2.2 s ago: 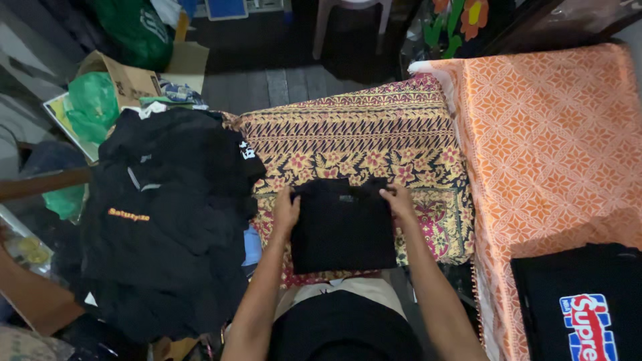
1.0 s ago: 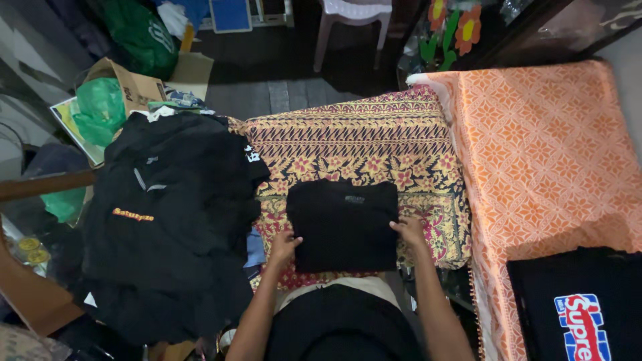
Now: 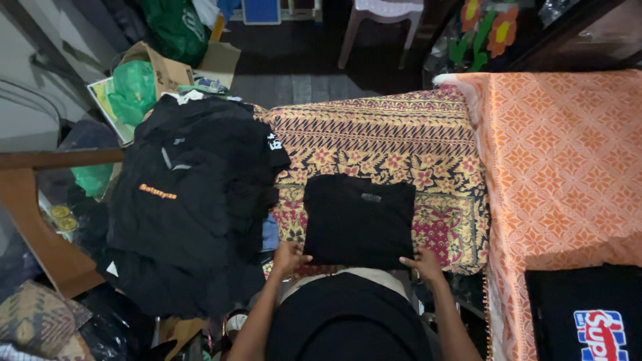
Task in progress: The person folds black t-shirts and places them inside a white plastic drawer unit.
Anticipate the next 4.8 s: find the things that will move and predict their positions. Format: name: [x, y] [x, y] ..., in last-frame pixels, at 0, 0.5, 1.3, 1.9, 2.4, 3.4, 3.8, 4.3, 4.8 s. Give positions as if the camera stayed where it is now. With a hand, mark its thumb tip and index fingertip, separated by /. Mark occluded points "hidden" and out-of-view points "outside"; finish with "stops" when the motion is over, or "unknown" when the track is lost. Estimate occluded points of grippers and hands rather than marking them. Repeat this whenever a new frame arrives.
folded black t-shirt: [359, 222] [360, 220] [357, 212] [357, 210] [358, 214] [354, 217] [359, 199] [358, 181] [357, 189]
left hand: [310, 260]/[303, 253] [321, 185]/[313, 175] [316, 193]/[308, 190] [320, 204]/[313, 195] [313, 249]/[311, 249] [320, 189]/[308, 170] [316, 181]/[320, 169] [304, 202]/[305, 195] [313, 208]/[307, 201]
right hand: [396, 258]/[407, 256] [404, 202]/[412, 200] [394, 224]/[400, 228] [394, 231]/[401, 234] [396, 252]/[397, 243] [399, 200]/[408, 192] [404, 189]/[404, 182] [416, 214]/[407, 204] [403, 211]/[406, 209]

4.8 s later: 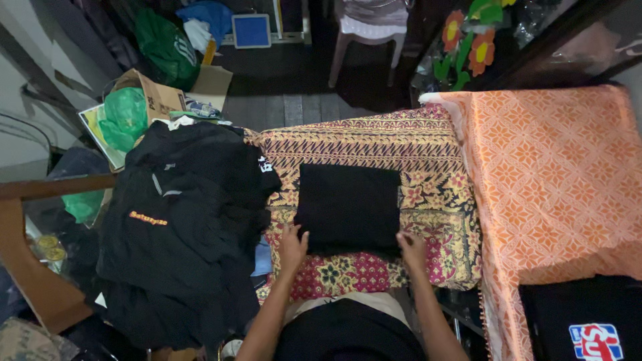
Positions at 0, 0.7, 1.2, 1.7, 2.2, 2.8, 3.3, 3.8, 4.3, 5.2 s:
left hand: [306, 232]/[299, 225] [309, 230]/[295, 222] [308, 230]/[297, 224] [309, 227]/[302, 223] [302, 233]/[296, 227] [301, 228]/[292, 229] [298, 191]/[295, 187] [305, 171]/[303, 163] [299, 169]/[295, 172] [300, 208]/[296, 209]
right hand: [396, 230]/[398, 227] [390, 230]/[394, 227] [391, 230]/[399, 226] [392, 233]/[401, 237] [399, 234]/[404, 236] [391, 236]/[400, 238] [390, 191]/[393, 186] [387, 180]/[388, 180] [388, 178]/[386, 178] [388, 206]/[388, 203]

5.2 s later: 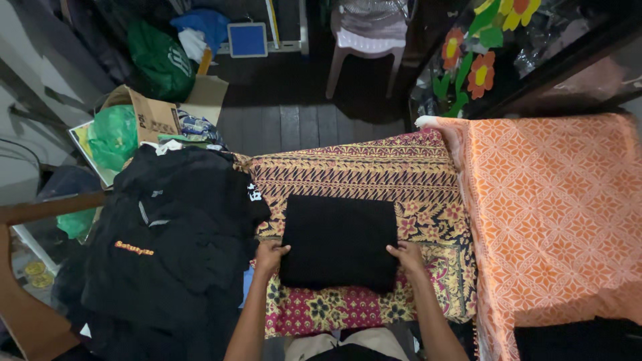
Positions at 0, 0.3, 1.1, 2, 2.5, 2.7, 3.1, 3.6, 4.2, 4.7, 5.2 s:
folded black t-shirt: [339, 243] [339, 244] [343, 244] [349, 259] [358, 269] [349, 263] stops
left hand: [292, 245]/[288, 246] [293, 253]/[281, 244] [285, 265]/[281, 260] [294, 284]/[281, 265] [281, 233]/[295, 238] [295, 260]/[290, 260] [295, 301]/[292, 297] [304, 309]/[299, 305] [301, 305]/[295, 300] [336, 283]/[325, 260] [322, 250]/[312, 229]
right hand: [384, 245]/[385, 241] [386, 253]/[396, 249] [391, 269]/[398, 261] [405, 285]/[414, 269] [436, 237]/[426, 238] [409, 267]/[411, 264] [403, 296]/[407, 290] [406, 300]/[410, 290] [398, 290]/[405, 286] [349, 298]/[350, 273] [327, 289]/[327, 260]

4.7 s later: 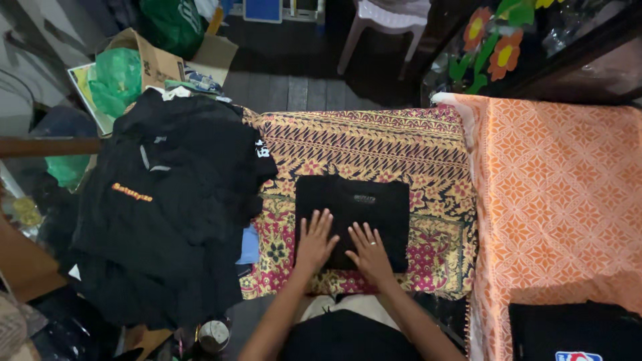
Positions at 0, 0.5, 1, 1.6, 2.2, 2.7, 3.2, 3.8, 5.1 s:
folded black t-shirt: [352, 224] [352, 224] [352, 224] [352, 224] [352, 224] [348, 216] [350, 214] [348, 213] [351, 208]
left hand: [337, 237]/[328, 215] [326, 203]/[318, 182] [327, 245]/[321, 224] [322, 256]/[316, 234] [339, 224]/[332, 204] [410, 198]/[413, 196] [408, 184]/[402, 184] [363, 185]/[362, 171] [337, 203]/[329, 183]
right hand: [347, 253]/[351, 228] [327, 243]/[329, 214] [308, 192]/[307, 166] [375, 230]/[389, 209] [406, 187]/[416, 175] [398, 219]/[400, 220] [399, 226]/[406, 222] [396, 236]/[402, 233] [379, 202]/[397, 183]

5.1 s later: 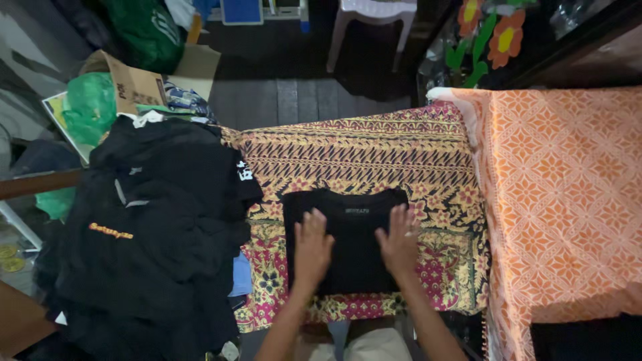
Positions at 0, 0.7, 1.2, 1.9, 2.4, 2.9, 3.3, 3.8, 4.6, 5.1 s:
left hand: [331, 238]/[321, 216] [347, 286]/[345, 262] [346, 287]/[345, 263] [345, 285]/[343, 261] [303, 198]/[295, 186] [297, 197]/[296, 189] [300, 204]/[284, 191] [295, 192]/[288, 181] [322, 235]/[315, 210] [316, 267]/[313, 243]
right hand: [378, 231]/[397, 209] [360, 277]/[365, 249] [391, 210]/[411, 190] [403, 195]/[410, 183] [406, 201]/[409, 192] [416, 197]/[419, 187] [402, 226]/[407, 223] [338, 270]/[342, 243] [376, 223]/[391, 201] [375, 246]/[391, 223]

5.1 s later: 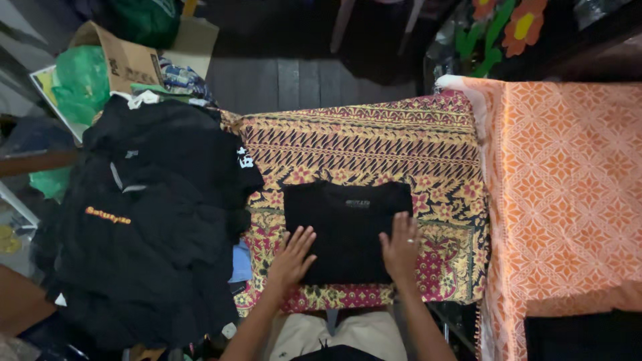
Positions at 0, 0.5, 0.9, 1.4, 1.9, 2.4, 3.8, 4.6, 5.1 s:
folded black t-shirt: [348, 234] [348, 234] [348, 234] [348, 234] [348, 234] [348, 234] [371, 208] [362, 233] [362, 235]
left hand: [316, 258]/[313, 234] [324, 278]/[325, 254] [333, 267]/[329, 241] [330, 220]/[324, 195] [303, 226]/[292, 203] [313, 283]/[308, 258] [300, 217]/[293, 205] [302, 260]/[293, 256] [295, 257]/[292, 255]
right hand: [376, 238]/[393, 216] [371, 237]/[388, 216] [374, 226]/[391, 204] [339, 233]/[352, 203] [385, 250]/[404, 227] [396, 255]/[416, 235] [444, 220]/[445, 211] [414, 263]/[422, 257] [410, 263]/[420, 256]

